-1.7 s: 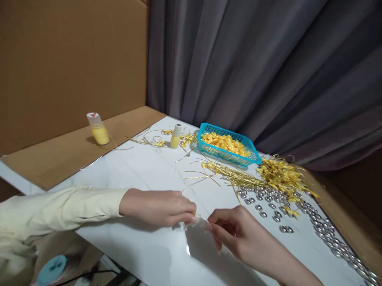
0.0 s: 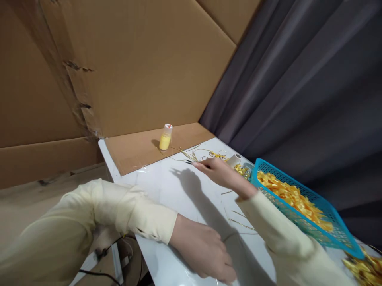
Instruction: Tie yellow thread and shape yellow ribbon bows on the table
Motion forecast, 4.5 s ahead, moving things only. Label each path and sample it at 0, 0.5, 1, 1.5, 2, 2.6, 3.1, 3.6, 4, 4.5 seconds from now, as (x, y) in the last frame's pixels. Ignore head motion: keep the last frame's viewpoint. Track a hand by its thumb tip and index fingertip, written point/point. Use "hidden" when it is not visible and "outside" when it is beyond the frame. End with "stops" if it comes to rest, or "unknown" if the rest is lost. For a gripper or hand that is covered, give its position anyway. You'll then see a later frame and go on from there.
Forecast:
black thread snips: (192, 163) (181, 158) (177, 157) (179, 158) outside outside stops
left hand: (215, 277)/(211, 279) (218, 275)/(211, 273) (214, 273)/(210, 274) (216, 276)/(210, 275) (229, 284)/(217, 280) unknown
right hand: (188, 162)/(206, 175) (177, 160)/(188, 166) (172, 158)/(180, 164) (173, 160)/(182, 165) outside unknown

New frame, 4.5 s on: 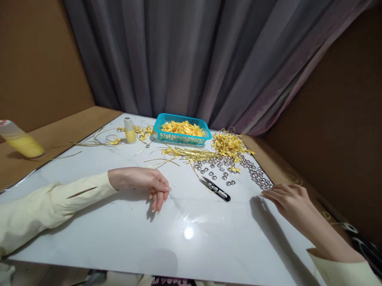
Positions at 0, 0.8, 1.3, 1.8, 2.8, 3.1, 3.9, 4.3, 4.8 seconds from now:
black thread snips: (217, 190) (217, 190) (217, 190) (217, 190) (217, 190) (217, 190) (217, 190) (215, 187) (212, 183)
thin yellow thread: (215, 195) (204, 198) (202, 199) (158, 196) (147, 197) (161, 197) (154, 204) (180, 200) (179, 200)
left hand: (176, 192)/(163, 201) (156, 194)/(146, 205) (155, 193)/(145, 204) (154, 193)/(144, 205) (131, 168)/(125, 169) (159, 195)/(158, 194) (151, 203)/(149, 213) (152, 202)/(151, 209) (152, 204)/(148, 211)
right hand: (272, 193)/(262, 198) (262, 194)/(254, 196) (269, 197)/(253, 192) (171, 203)/(169, 190) (155, 199)/(154, 204) (160, 198)/(158, 205) (153, 207)/(155, 202) (181, 177)/(182, 181) (217, 187)/(218, 188)

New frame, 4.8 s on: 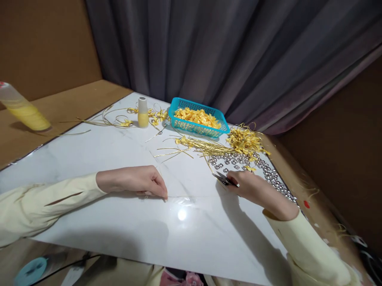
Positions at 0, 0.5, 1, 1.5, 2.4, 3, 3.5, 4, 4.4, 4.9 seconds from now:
black thread snips: (227, 180) (241, 172) (193, 238) (173, 225) (170, 215) (175, 239) (271, 209) (319, 194) (293, 180) (299, 188)
right hand: (232, 185)/(232, 186) (238, 169)/(245, 171) (188, 227)/(179, 242) (171, 210)/(160, 221) (167, 200)/(160, 212) (174, 225)/(161, 240) unknown

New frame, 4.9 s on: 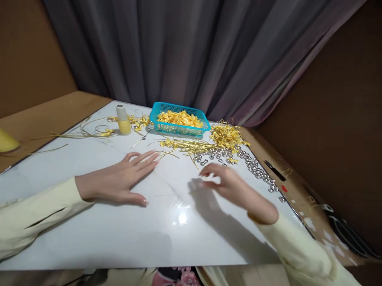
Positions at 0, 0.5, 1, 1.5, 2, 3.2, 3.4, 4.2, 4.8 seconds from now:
thin yellow thread: hidden (152, 202) (149, 195) (156, 184) (175, 181) (190, 184) (192, 186) (191, 184) (193, 182)
left hand: (147, 197)/(160, 165) (130, 145)/(139, 149) (131, 142)/(137, 149) (145, 200)/(155, 193) (170, 184)/(176, 185) (179, 186)/(187, 183) (178, 185)/(187, 186) (189, 188)/(180, 195) (191, 181)/(183, 187)
right hand: (203, 180)/(200, 178) (155, 204)/(159, 198) (153, 194)/(161, 191) (157, 186)/(163, 178) (174, 178)/(178, 172) (186, 181)/(185, 186) (191, 181)/(186, 185) (203, 181)/(189, 187) (192, 182)/(192, 188)

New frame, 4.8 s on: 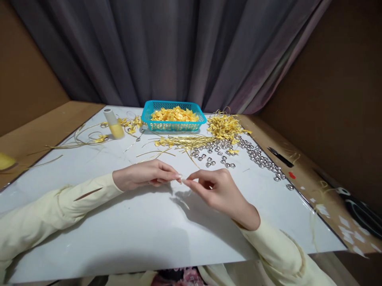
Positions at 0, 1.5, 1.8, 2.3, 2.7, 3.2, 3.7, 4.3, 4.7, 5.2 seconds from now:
thin yellow thread: (182, 180) (187, 185) (188, 184) (180, 187) (185, 187) (190, 180) (179, 191) (187, 181) stops
right hand: (185, 180)/(187, 187) (156, 129)/(139, 128) (188, 184)/(199, 197) (172, 190)/(185, 205) (187, 191)/(189, 203) (199, 178)/(199, 178) (172, 200)/(180, 210) (191, 180)/(198, 191) (198, 183)/(190, 190) (197, 185)/(190, 192)

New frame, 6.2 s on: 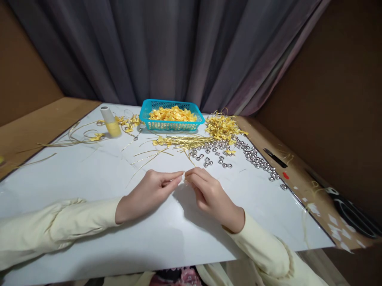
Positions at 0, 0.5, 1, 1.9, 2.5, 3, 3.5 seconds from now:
thin yellow thread: (184, 176) (186, 171) (189, 168) (188, 173) (187, 177) stops
left hand: (180, 179)/(189, 174) (183, 172)/(189, 168) (185, 169)/(195, 160) (187, 175)/(189, 179) (186, 181)/(188, 189) (188, 181)/(189, 188) (190, 183)/(188, 188)
right hand: (196, 185)/(187, 191) (196, 181)/(187, 187) (193, 168)/(190, 180) (193, 174)/(193, 183) (189, 174)/(189, 183) stops

